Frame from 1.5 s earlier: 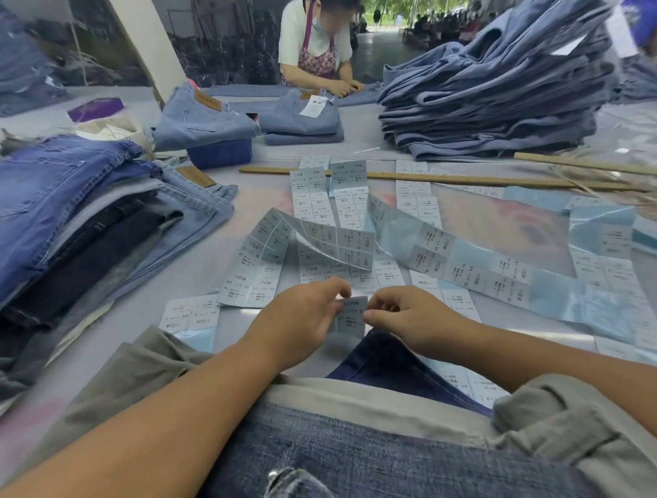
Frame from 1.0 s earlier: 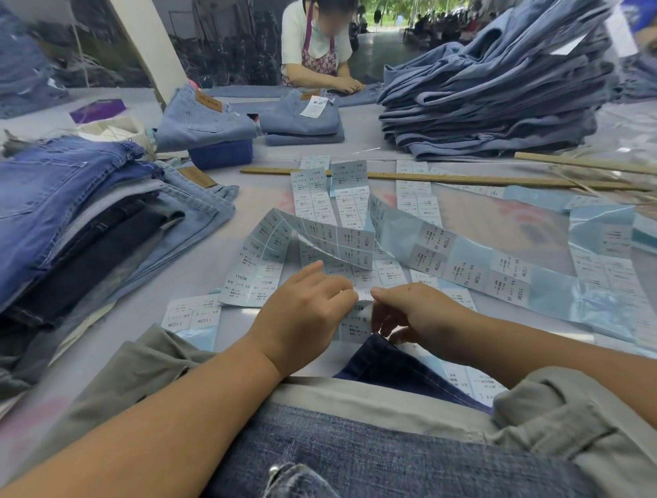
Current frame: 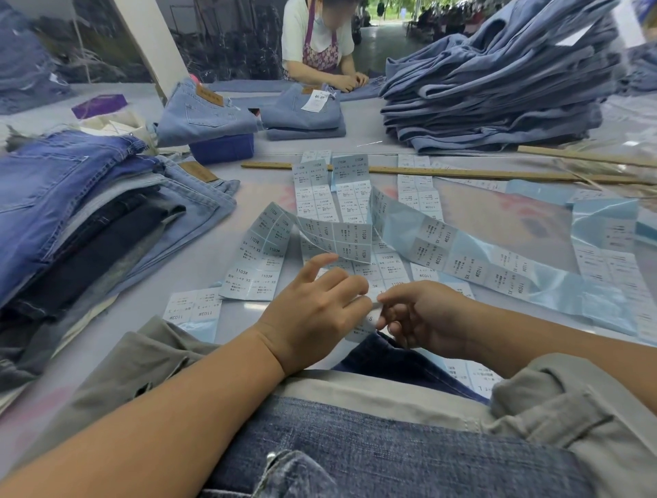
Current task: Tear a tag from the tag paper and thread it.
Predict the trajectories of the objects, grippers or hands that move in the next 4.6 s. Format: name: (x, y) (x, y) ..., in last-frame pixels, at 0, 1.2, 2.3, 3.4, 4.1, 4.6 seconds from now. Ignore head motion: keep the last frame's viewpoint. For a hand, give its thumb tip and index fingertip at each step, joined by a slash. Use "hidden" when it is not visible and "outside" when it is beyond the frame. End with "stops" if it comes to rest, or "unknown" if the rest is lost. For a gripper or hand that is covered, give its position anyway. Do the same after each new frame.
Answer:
small printed size sticker: (365, 321) (495, 282) outside outside outside outside
left hand: (348, 288)/(354, 303) (473, 235)/(493, 253) outside outside outside outside
right hand: (374, 301)/(381, 316) (527, 289)/(512, 292) outside outside outside outside

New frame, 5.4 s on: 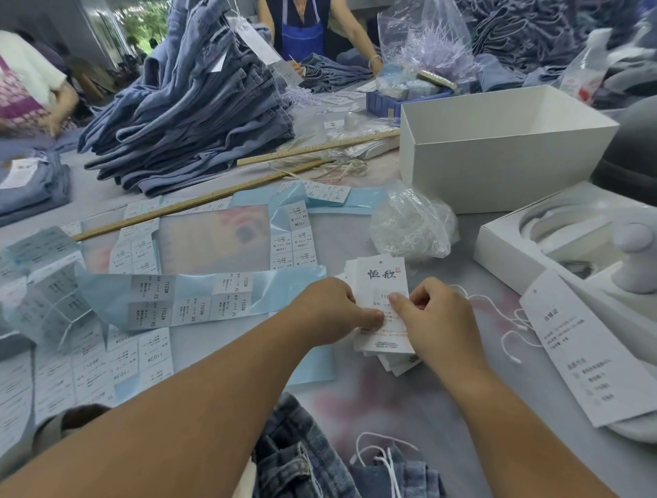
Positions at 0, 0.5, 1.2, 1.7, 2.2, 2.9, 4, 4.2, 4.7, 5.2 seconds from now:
small printed size sticker: (383, 304) (386, 309) (390, 311) (389, 309) (389, 315) hidden (425, 305) (433, 331) (418, 323) (425, 331)
white brand hang tag with calligraphy: (383, 305) (385, 308) (389, 305) (386, 306) (387, 307) (388, 317) (430, 290) (445, 317) (422, 317) (434, 323)
white certificate tag with small print: (583, 347) (583, 347) (583, 347) (583, 347) (583, 347) (583, 347) (583, 347) (583, 347) (583, 347) (569, 351)
left hand: (383, 315)/(355, 315) (387, 319)/(356, 315) (410, 343)/(393, 298) (410, 340)/(395, 281) (413, 350)/(398, 300) (386, 263)/(378, 286) (422, 285)/(424, 290) (446, 306)/(445, 297) (410, 302)/(420, 298) (421, 305)/(426, 296)
right hand: (391, 291)/(409, 306) (400, 289)/(410, 307) (414, 297)/(410, 305) (409, 299)/(405, 302) (408, 298)/(401, 285) (404, 281)/(397, 293) (438, 297)/(439, 303) (456, 320)/(458, 356) (494, 353)/(496, 362) (489, 349)/(486, 356)

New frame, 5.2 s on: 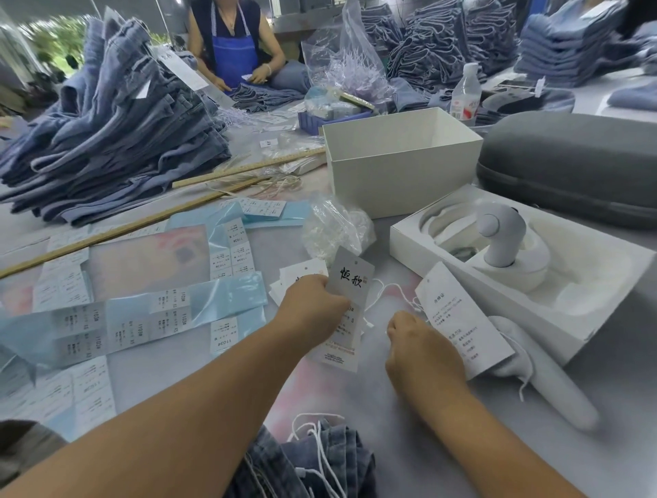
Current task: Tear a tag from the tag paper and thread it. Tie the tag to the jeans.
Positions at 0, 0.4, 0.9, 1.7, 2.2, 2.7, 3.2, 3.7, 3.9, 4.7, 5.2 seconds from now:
white brand hang tag with calligraphy: (347, 310) (347, 304) (357, 262) (220, 277) outside hidden hidden hidden hidden hidden hidden
white tag string: (393, 291) (373, 297) (362, 278) (232, 411) hidden hidden hidden hidden hidden hidden hidden
white certificate tag with small print: (461, 319) (410, 393) (419, 381) (419, 381) hidden hidden hidden hidden hidden hidden hidden
left hand: (341, 298)/(346, 290) (336, 283)/(341, 230) (367, 297)/(377, 296) (246, 278)/(244, 292) outside unknown
right hand: (399, 327)/(396, 333) (388, 297)/(381, 315) (368, 272)/(361, 283) (234, 266)/(232, 266) unknown

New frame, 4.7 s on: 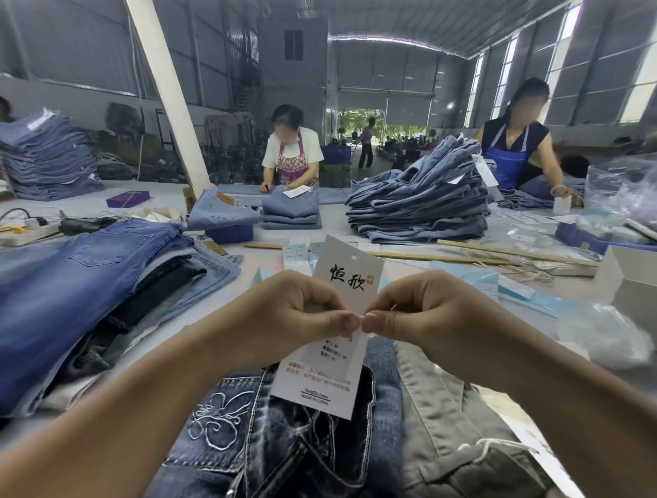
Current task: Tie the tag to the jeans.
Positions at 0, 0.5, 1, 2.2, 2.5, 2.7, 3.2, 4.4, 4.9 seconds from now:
small printed size sticker: (334, 342) (320, 387) (326, 403) (334, 412) (334, 416) (337, 415) (340, 414) hidden (345, 401)
white brand hang tag with calligraphy: (328, 331) (314, 382) (316, 398) (324, 403) (326, 406) (329, 403) (332, 402) (339, 387) (342, 398)
white tag string: (361, 320) (365, 290) (365, 300) (377, 303) (380, 304) (382, 304) (388, 305) (420, 369) (421, 361)
left hand: (364, 323)/(355, 338) (357, 363)/(341, 375) (364, 378)/(343, 388) (372, 384)/(355, 392) (376, 390)/(354, 397) (374, 388)/(354, 395) (379, 391)/(355, 395) (371, 391)/(361, 366) (357, 311)/(371, 293)
right hand: (351, 319)/(359, 332) (364, 291)/(378, 315) (374, 303)/(385, 325) (384, 309)/(404, 325) (386, 309)/(409, 324) (387, 308)/(410, 323) (392, 304)/(423, 330) (368, 321)/(365, 321) (356, 304)/(356, 302)

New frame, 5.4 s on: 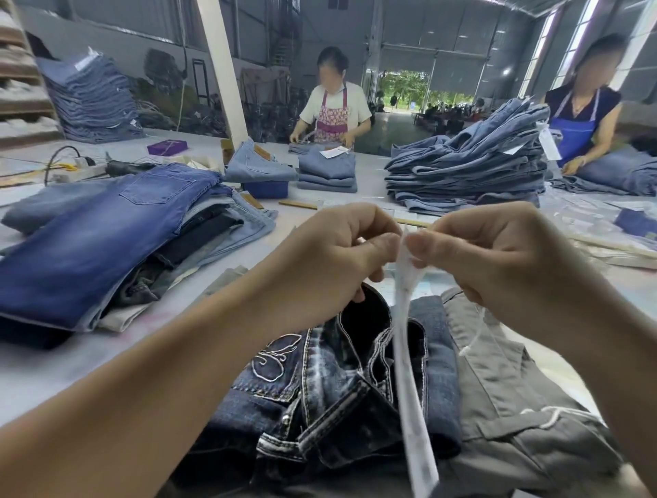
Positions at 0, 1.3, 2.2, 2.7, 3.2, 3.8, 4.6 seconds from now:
small printed size sticker: hidden hidden hidden hidden (479, 478) (478, 470) (496, 465)
white brand hang tag with calligraphy: (408, 370) (500, 453) (469, 447) (453, 458) (450, 434) (455, 430) (473, 437)
white tag string: (477, 329) (369, 337) (379, 314) (365, 321) (366, 309) (427, 331) (426, 335)
dark jeans with embroidered pocket: (318, 395) (319, 391) (319, 387) (310, 398) (284, 359) stops
left hand: (398, 238)/(406, 253) (363, 274)/(372, 271) (371, 327)/(363, 333) (366, 326)/(374, 340) (355, 285)/(357, 293) (418, 314)/(417, 329) (422, 306)/(422, 322)
right hand: (407, 243)/(417, 265) (367, 337)/(384, 361) (376, 329)/(390, 355) (368, 326)/(371, 345) (400, 345)/(397, 353) (485, 355)/(446, 351) (444, 360)/(422, 343)

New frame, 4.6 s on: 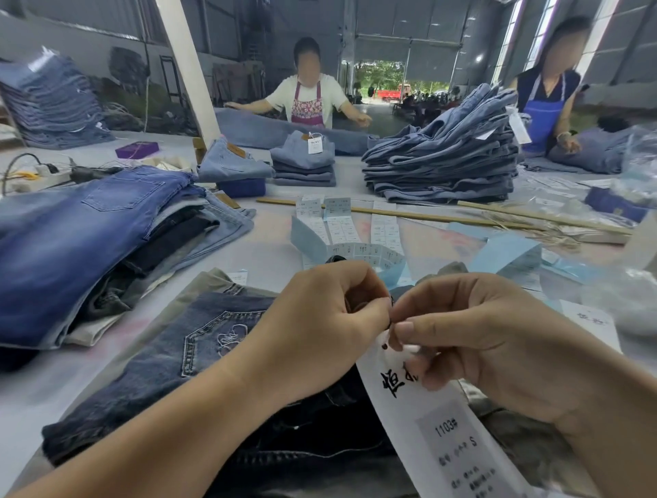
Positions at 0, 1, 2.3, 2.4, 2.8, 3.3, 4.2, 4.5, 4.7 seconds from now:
small printed size sticker: (458, 453) (455, 430) (462, 430) (459, 431) (450, 433) (453, 435) (449, 443) stops
white brand hang tag with calligraphy: (436, 426) (441, 422) (449, 423) (447, 420) (439, 421) (441, 426) (433, 423) stops
white tag string: (391, 327) (395, 313) (373, 304) (379, 301) (379, 303) (383, 315) (372, 300) (372, 304) (375, 313)
left hand: (389, 297)/(389, 313) (398, 322)/(394, 331) (379, 319)/(387, 323) (384, 313)/(381, 327) (383, 310)/(374, 324) (382, 315)/(370, 329) (360, 286)/(388, 287) (370, 283)/(391, 297) (371, 290)/(387, 302)
right hand: (406, 351)/(386, 336) (405, 328)/(384, 299) (439, 309)/(377, 285) (442, 306)/(382, 290) (404, 334)/(371, 301) (386, 324)/(376, 312) (392, 343)/(378, 310) (390, 313)/(372, 297) (377, 315)/(371, 302)

